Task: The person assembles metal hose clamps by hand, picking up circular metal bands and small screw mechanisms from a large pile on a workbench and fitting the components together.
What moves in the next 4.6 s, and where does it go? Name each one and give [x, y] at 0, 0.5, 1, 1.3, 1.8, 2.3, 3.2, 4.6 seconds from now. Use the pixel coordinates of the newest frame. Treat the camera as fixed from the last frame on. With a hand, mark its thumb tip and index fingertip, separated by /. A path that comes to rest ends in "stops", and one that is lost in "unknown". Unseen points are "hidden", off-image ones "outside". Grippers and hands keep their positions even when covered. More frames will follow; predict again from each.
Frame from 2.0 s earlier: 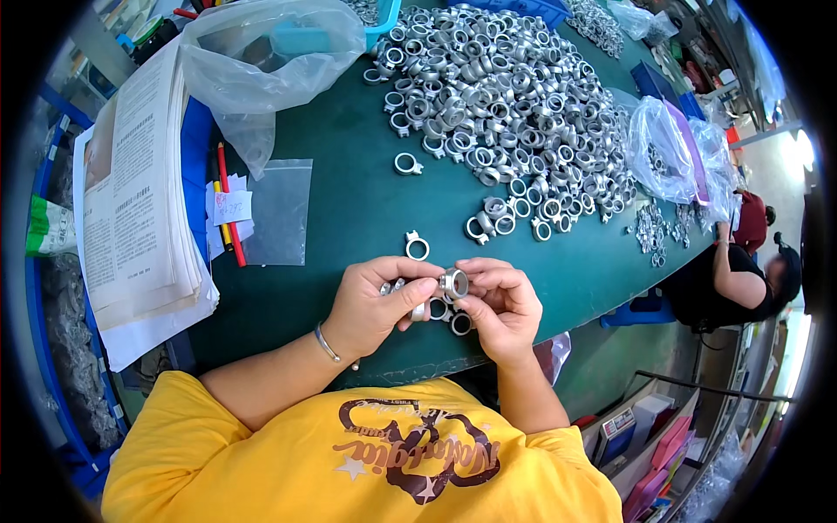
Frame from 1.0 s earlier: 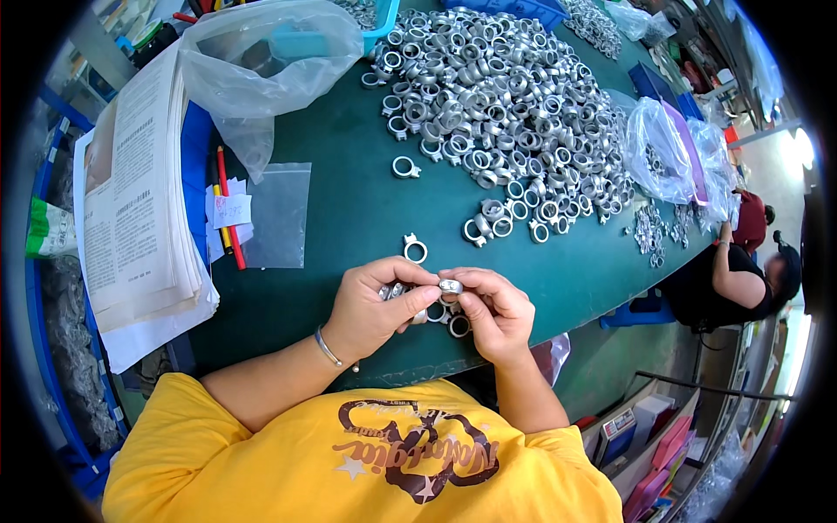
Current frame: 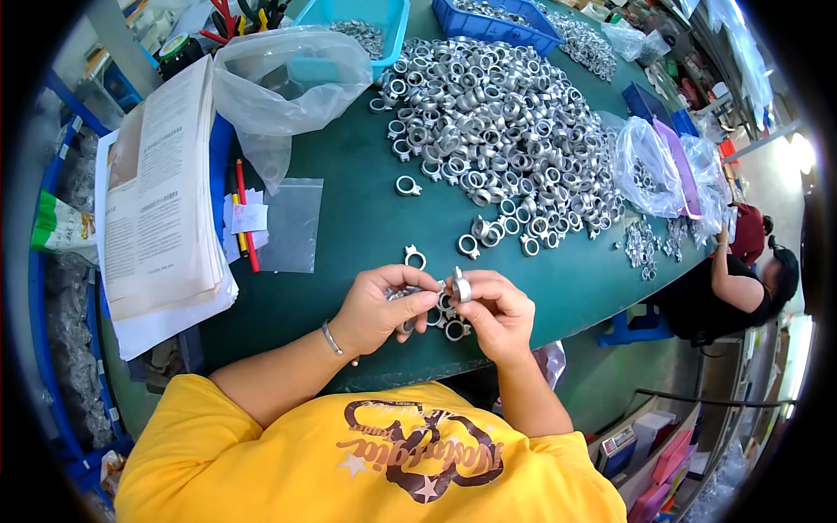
bunch of metal clamp rings: [403, 299] [431, 324] [455, 328] [421, 326] [434, 305] [466, 299] [432, 281] [502, 289]
metal clamp ring: [460, 285] [471, 315] [500, 325] [540, 306] [512, 267] [503, 293] [448, 271] hidden
metal clamp ring: hidden hidden hidden hidden hidden [494, 237] [487, 230] [494, 278]
left hand: [432, 299]/[435, 292] [464, 333]/[465, 324] [477, 328]/[478, 308] [432, 300]/[437, 292] [463, 300]/[465, 296] [496, 311]/[498, 299] [459, 279]/[463, 270] [475, 298]/[480, 288]
right hand: [457, 305]/[461, 297] [483, 316]/[486, 314] [511, 324]/[501, 308] [541, 293]/[536, 282] [516, 278]/[515, 274] [517, 291]/[510, 288] [476, 230]/[485, 230] [495, 283]/[486, 272]

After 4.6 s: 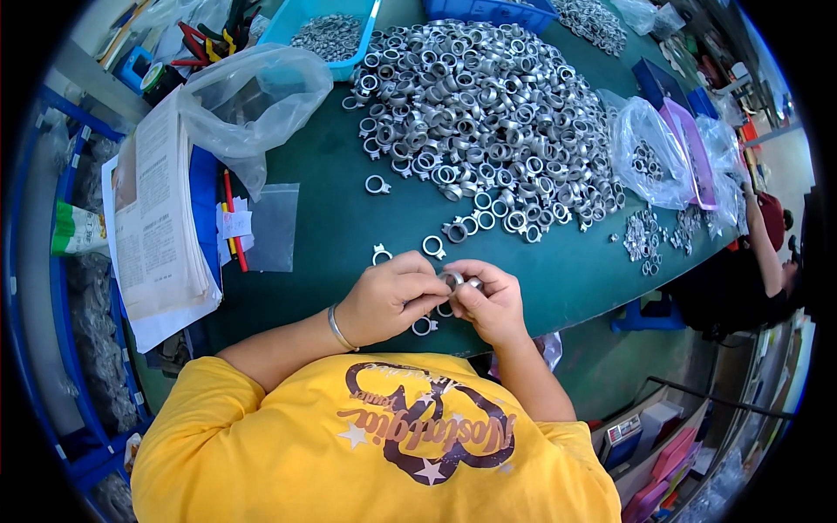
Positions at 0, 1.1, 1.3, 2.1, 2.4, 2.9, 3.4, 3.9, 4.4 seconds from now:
bunch of metal clamp rings: [468, 288] [538, 364] hidden hidden hidden hidden hidden hidden hidden
metal clamp ring: hidden hidden hidden [510, 242] [468, 277] [469, 292] [453, 290] [405, 273] [413, 277]
metal clamp ring: [454, 231] [454, 231] [454, 231] [454, 231] [454, 231] [454, 231] [454, 231] [455, 250] [452, 273]
left hand: [439, 296]/[441, 288] [419, 224]/[422, 219] [417, 227]/[421, 222] [426, 269]/[430, 263] [461, 296]/[461, 282] [451, 303]/[455, 298] [443, 277]/[449, 271] [430, 271]/[433, 270] [444, 279]/[446, 277]
right hand: [460, 282]/[453, 270] [551, 352]/[547, 349] [547, 355]/[541, 350] [506, 255]/[511, 250] [469, 289]/[473, 281] [492, 276]/[465, 274] [449, 303]/[461, 284] [464, 246]/[470, 240] [462, 286]/[462, 284]

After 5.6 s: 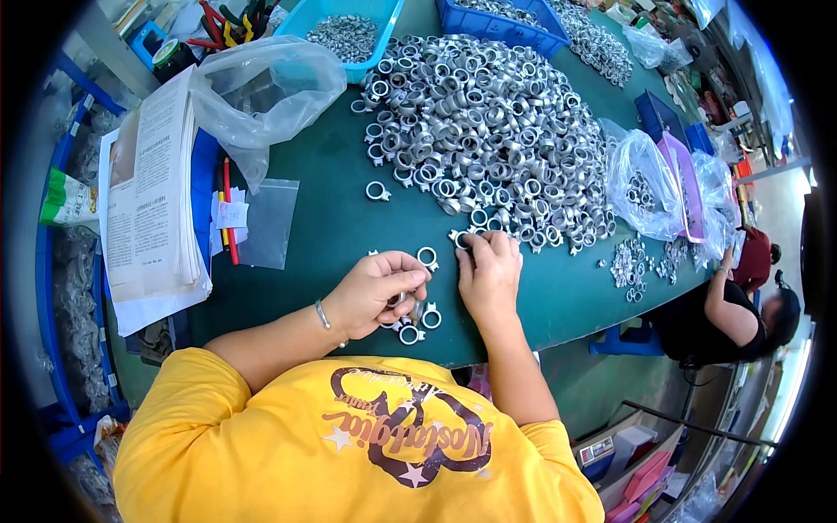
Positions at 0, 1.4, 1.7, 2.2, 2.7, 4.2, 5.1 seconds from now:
metal clamp ring: [463, 239] [388, 287] hidden hidden hidden hidden hidden
metal clamp ring: [426, 258] [426, 258] [423, 261] [432, 275] [438, 283] hidden hidden
metal clamp ring: hidden hidden hidden [481, 236] [481, 236] [448, 281] [405, 302]
bunch of metal clamp rings: [396, 298] [380, 298] [382, 275] [394, 286] stops
left hand: [419, 272]/[425, 277] [406, 262]/[414, 279] [408, 269]/[408, 272] [422, 295]/[422, 285] [428, 298]/[428, 286] [427, 290]/[427, 279] [428, 281]/[427, 284]
right hand: [466, 251]/[469, 242] [453, 266]/[455, 257] [432, 261]/[435, 252] [447, 275]/[443, 256] [433, 298]/[440, 271] [448, 293]/[454, 265] [477, 242]/[479, 237]

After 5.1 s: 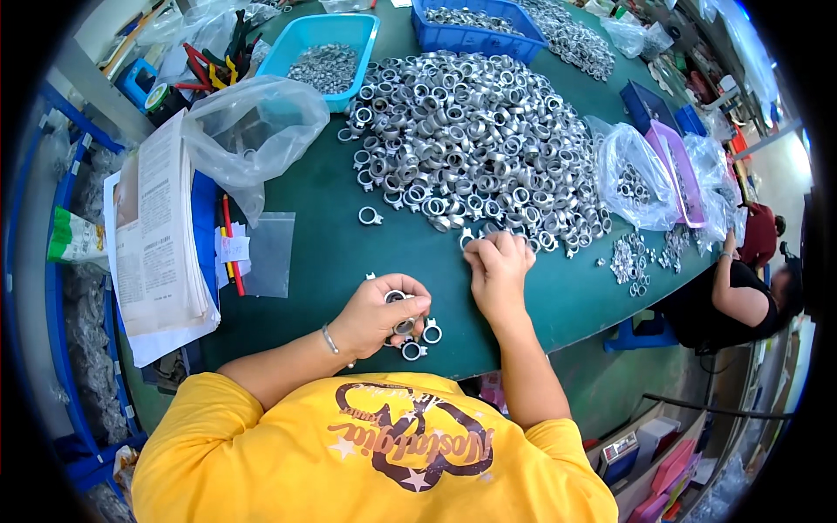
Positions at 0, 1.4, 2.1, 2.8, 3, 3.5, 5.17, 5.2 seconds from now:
metal clamp ring: [469, 241] [442, 301] [443, 296] hidden hidden hidden hidden hidden
metal clamp ring: hidden hidden hidden hidden hidden [469, 225] [448, 296] [448, 296]
right hand: [472, 256]/[473, 250] [442, 312]/[456, 296] [449, 307]/[450, 287] [587, 228]/[581, 220] [601, 205]/[594, 196] [468, 230]/[475, 221] [461, 307]/[460, 282] [461, 307]/[460, 282]

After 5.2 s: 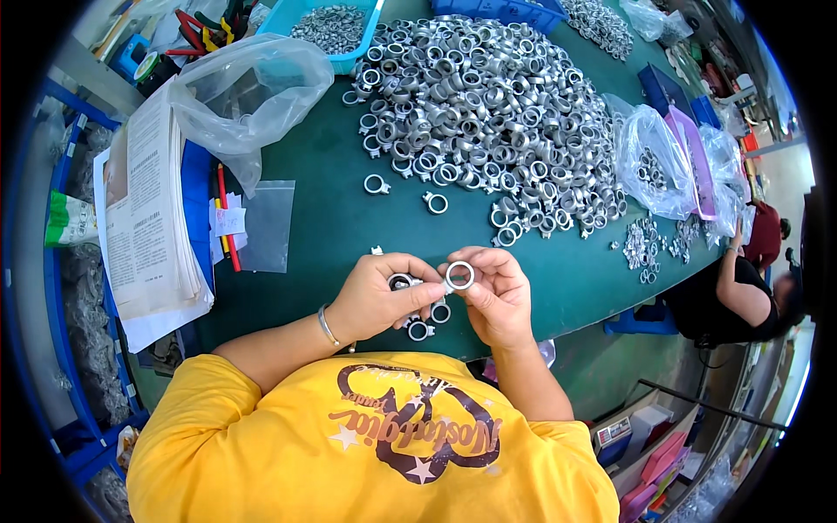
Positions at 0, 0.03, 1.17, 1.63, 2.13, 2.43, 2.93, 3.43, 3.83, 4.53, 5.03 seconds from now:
metal clamp ring: [459, 275] [459, 275] [403, 278] hidden hidden hidden hidden hidden hidden hidden hidden
metal clamp ring: [437, 203] [437, 203] [429, 227] [434, 262] [440, 271] [443, 276] [439, 272] [443, 274] hidden hidden hidden
metal clamp ring: hidden hidden hidden hidden hidden hidden hidden hidden hidden [399, 235] [423, 261]
bunch of metal clamp rings: [403, 284] [403, 284] [386, 275] [392, 272] [398, 279] [400, 285] [392, 273] [395, 271] [377, 268] [370, 257] [385, 277]
left hand: [435, 286]/[435, 289] [435, 286]/[435, 290] [407, 253]/[411, 258] [427, 276]/[429, 271] [429, 286]/[429, 277] [431, 290]/[433, 280] [424, 272]/[432, 265] [421, 274]/[427, 269] [399, 256]/[401, 256] [396, 250]/[392, 244] [417, 277]/[420, 274]
right hand: [473, 287]/[473, 260] [473, 287]/[473, 259] [437, 242]/[437, 235] [444, 270]/[446, 263] [460, 248]/[434, 253] [455, 258]/[434, 255] [438, 288]/[445, 280] [445, 285]/[456, 277] [631, 173]/[634, 169] [413, 229]/[404, 218] [432, 275]/[426, 248]

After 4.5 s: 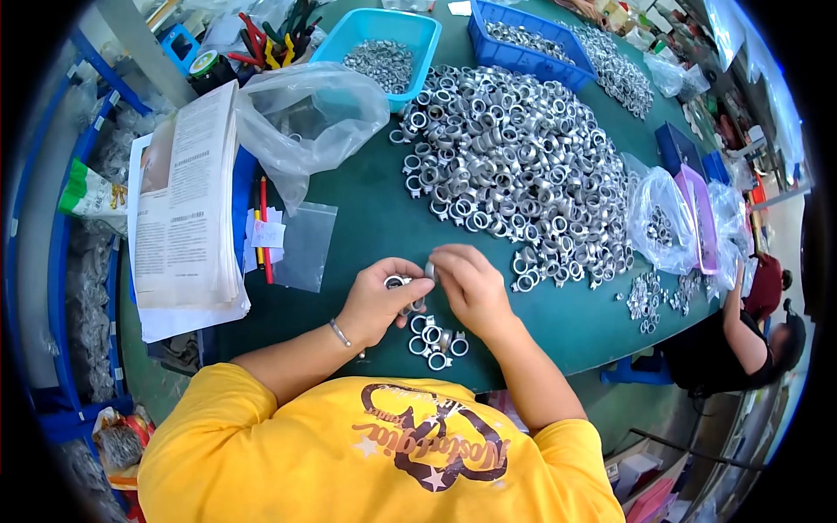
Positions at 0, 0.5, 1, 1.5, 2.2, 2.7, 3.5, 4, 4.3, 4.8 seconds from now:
metal clamp ring: [430, 271] [449, 297] [451, 301] [451, 306] [458, 310] [476, 304] [467, 308] hidden hidden hidden
bunch of metal clamp rings: [400, 288] [414, 307] [415, 309] [415, 312] [423, 319] [411, 301] [419, 296] [540, 367] [517, 400] hidden
left hand: [425, 284]/[422, 278] [442, 310]/[445, 309] [442, 313]/[446, 313] [444, 318]/[446, 313] [444, 319]/[448, 309] [438, 308]/[434, 302] [446, 298]/[444, 294] [471, 350]/[484, 336] [443, 372]/[459, 356] [454, 328]/[472, 313]
right hand: [443, 267]/[438, 256] [456, 310]/[453, 285] [453, 317]/[458, 292] [455, 317]/[456, 293] [470, 313]/[463, 296] [480, 301]/[478, 287] [466, 311]/[455, 284] [557, 355]/[553, 346] [535, 385]/[527, 386] [533, 371]/[526, 373]

